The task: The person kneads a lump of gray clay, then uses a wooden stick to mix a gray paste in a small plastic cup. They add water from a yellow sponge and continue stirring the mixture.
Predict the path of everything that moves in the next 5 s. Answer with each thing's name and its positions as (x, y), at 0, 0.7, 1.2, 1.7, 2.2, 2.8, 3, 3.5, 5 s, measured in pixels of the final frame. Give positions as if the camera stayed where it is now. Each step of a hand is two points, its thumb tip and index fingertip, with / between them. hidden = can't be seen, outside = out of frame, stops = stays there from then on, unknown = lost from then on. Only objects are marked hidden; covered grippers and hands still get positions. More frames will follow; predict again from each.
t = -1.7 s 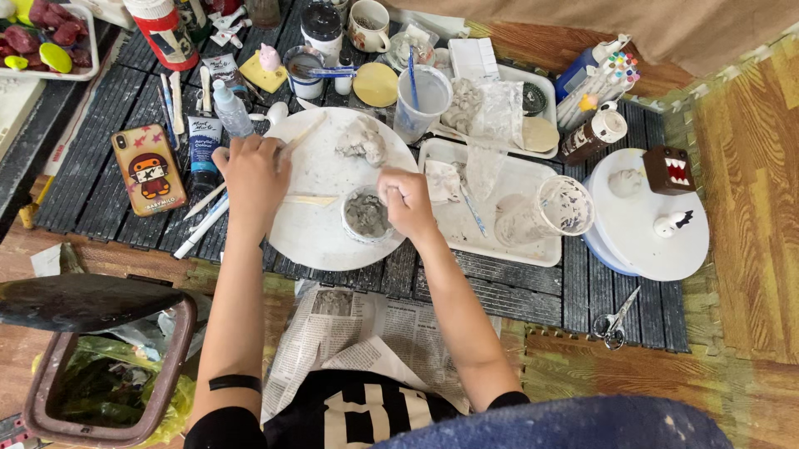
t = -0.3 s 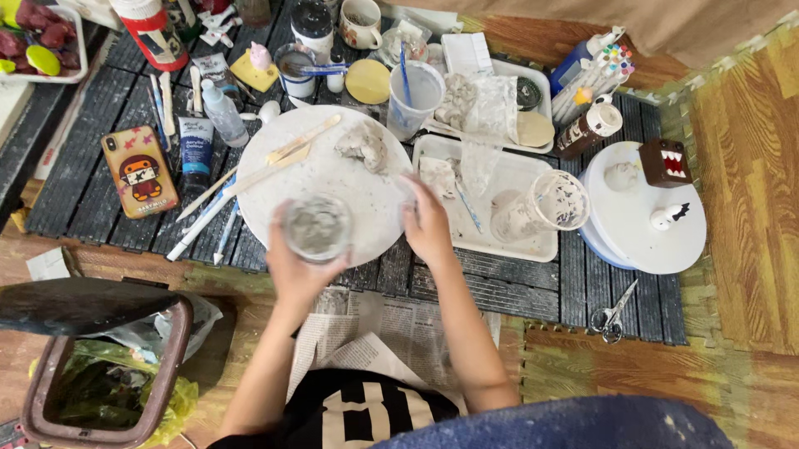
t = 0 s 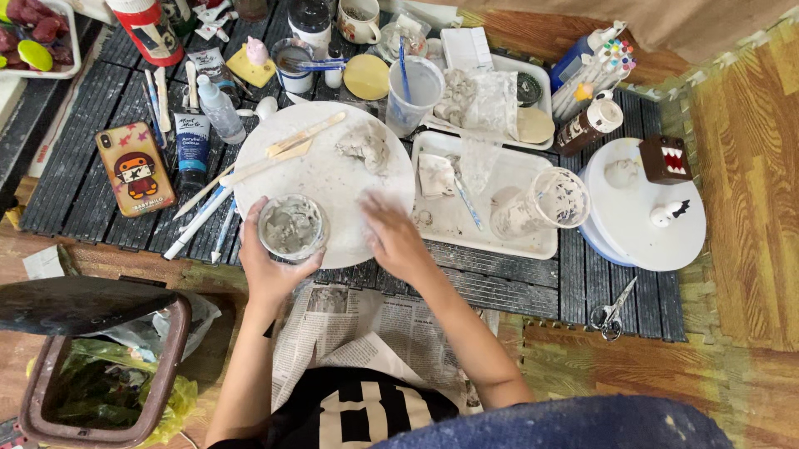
small plastic cup of gray paste: (292, 228) (268, 223) (277, 297) (336, 290) (332, 288) (322, 287) (318, 285) (320, 283) (327, 235)
left hand: (321, 249)/(261, 198) (294, 251)/(244, 192) (309, 321)/(261, 261) (361, 312)/(296, 264) (355, 310)/(282, 256) (343, 311)/(275, 256) (341, 307)/(275, 257) (342, 309)/(288, 261) (351, 262)/(306, 206)
right hand: (369, 227)/(360, 197) (337, 222)/(317, 215) (347, 212)/(324, 215) (364, 252)/(360, 216) (339, 223)/(314, 189) (313, 221)/(286, 199) (301, 240)/(274, 225) (336, 264)/(318, 239) (405, 198)/(387, 205)

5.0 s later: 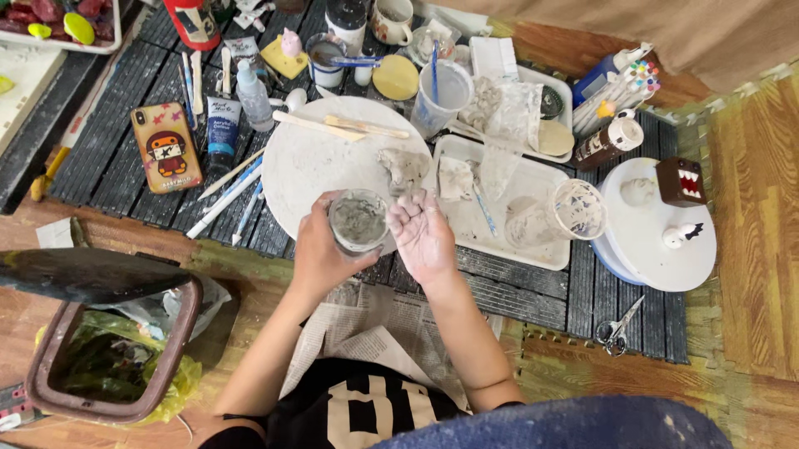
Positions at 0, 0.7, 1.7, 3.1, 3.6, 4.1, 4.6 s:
small plastic cup of gray paste: (358, 222) (377, 210) stops
left hand: (377, 251)/(340, 192) (375, 241)/(356, 200) (377, 225)/(382, 212) (356, 219)/(376, 206) (360, 208)/(377, 188) (355, 188)/(365, 171) (334, 203)/(349, 193)
right hand: (435, 193)/(417, 199) (387, 184)/(389, 194) (403, 172)/(392, 176) (414, 205)/(399, 178) (385, 210)/(387, 187) stops

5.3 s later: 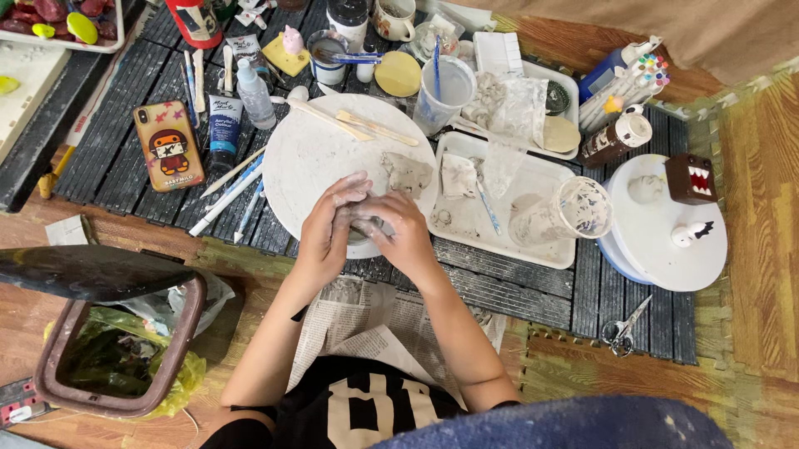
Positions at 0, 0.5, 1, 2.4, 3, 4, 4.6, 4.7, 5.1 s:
small plastic cup of gray paste: (360, 222) (360, 222) (360, 222) (360, 222) (342, 219) (383, 215) (373, 222) stops
left hand: (345, 211)/(363, 192) (349, 213)/(363, 193) (349, 213)/(363, 189) (328, 231)/(313, 203) (365, 254)/(323, 201) (372, 249)/(356, 217) (345, 214)/(341, 207) stops
right hand: (360, 225)/(357, 207) (365, 219)/(368, 211) (371, 221)/(367, 202) (384, 204)/(362, 192) (392, 208)/(386, 186) (387, 251)/(406, 173) (368, 255)/(393, 185) (365, 254)/(394, 186) (361, 253)/(394, 189)

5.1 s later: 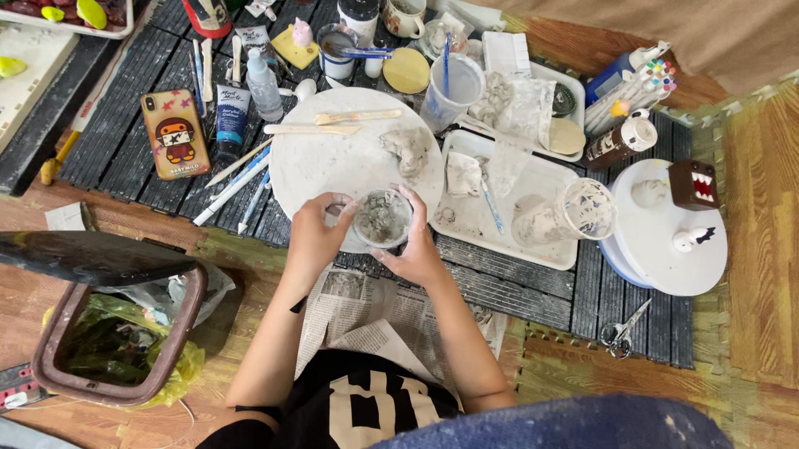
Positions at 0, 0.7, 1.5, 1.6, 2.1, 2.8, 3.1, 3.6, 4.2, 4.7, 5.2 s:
small plastic cup of gray paste: (382, 220) (381, 221) (377, 218) (377, 218) (381, 224) (379, 220) (361, 204) (365, 190) stops
round yellow sponge: (406, 71) (406, 71) (406, 71) (406, 71) (406, 71) (406, 71) (406, 71) (421, 80) (436, 63) (456, 41) (479, 71)
lump of gray clay: (406, 151) (406, 151) (406, 151) (406, 151) (418, 161) (410, 162) (421, 172) stops
left hand: (353, 210)/(348, 205) (353, 204)/(355, 202) (361, 225)/(366, 212) (368, 233)/(362, 212) (392, 259)/(353, 185) (390, 254)/(354, 190) (378, 236)/(337, 181) (382, 225)/(333, 168) stops
right hand: (369, 249)/(404, 185) (365, 248)/(405, 191) (411, 220)/(400, 203) (387, 229)/(384, 220) (398, 167)/(411, 133) (385, 171)/(403, 132) (406, 95)/(413, 78) (405, 91)/(406, 82) (412, 70)/(412, 67) (479, 46)/(490, 20) (489, 68)/(496, 52)

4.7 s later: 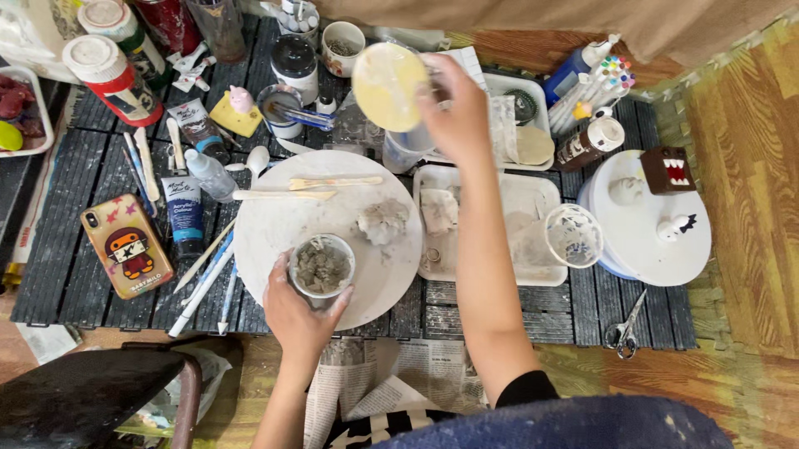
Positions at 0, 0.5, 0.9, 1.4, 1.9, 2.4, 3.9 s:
round yellow sponge: (391, 87) (421, 108) (420, 113) (420, 114) (418, 116) (417, 116) (419, 129)
right hand: (416, 88)/(422, 59) (432, 103)/(436, 86) (429, 106)/(432, 90) (428, 110)/(432, 93) (429, 112)/(431, 97) (427, 112)/(431, 97) (432, 120)/(437, 119)

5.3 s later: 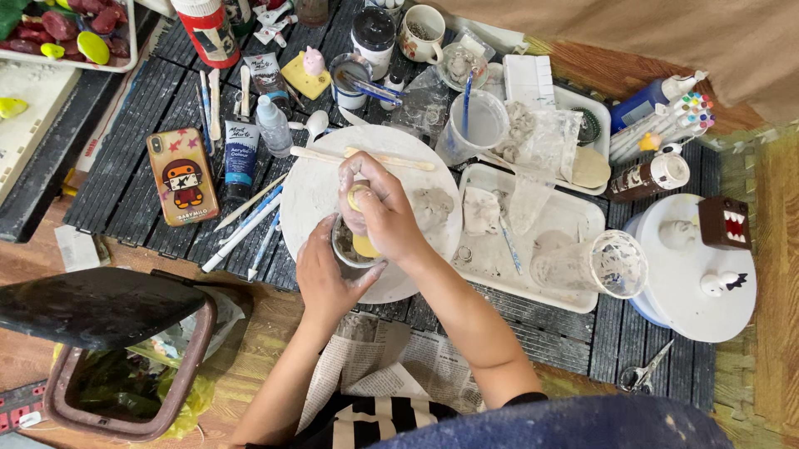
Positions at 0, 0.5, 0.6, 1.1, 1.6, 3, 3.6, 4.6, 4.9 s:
round yellow sponge: (363, 224) (369, 211) (362, 218) (374, 219) (378, 194) (364, 208) (388, 209) (375, 192) (411, 218)
left hand: (383, 263)/(331, 217) (383, 263)/(331, 217) (383, 263)/(331, 217) (382, 262)/(329, 217) (381, 262)/(330, 216) (381, 259)/(329, 215) (375, 246)/(369, 224) (365, 235)/(360, 210) (365, 260)/(341, 199)
right hand: (354, 195)/(348, 190) (365, 175)/(363, 173) (354, 184)/(352, 185) (380, 174)/(384, 183) (361, 192)/(379, 162) (374, 171)/(357, 183) (404, 172)/(380, 200) (362, 185)/(360, 181) (409, 213)/(421, 186)

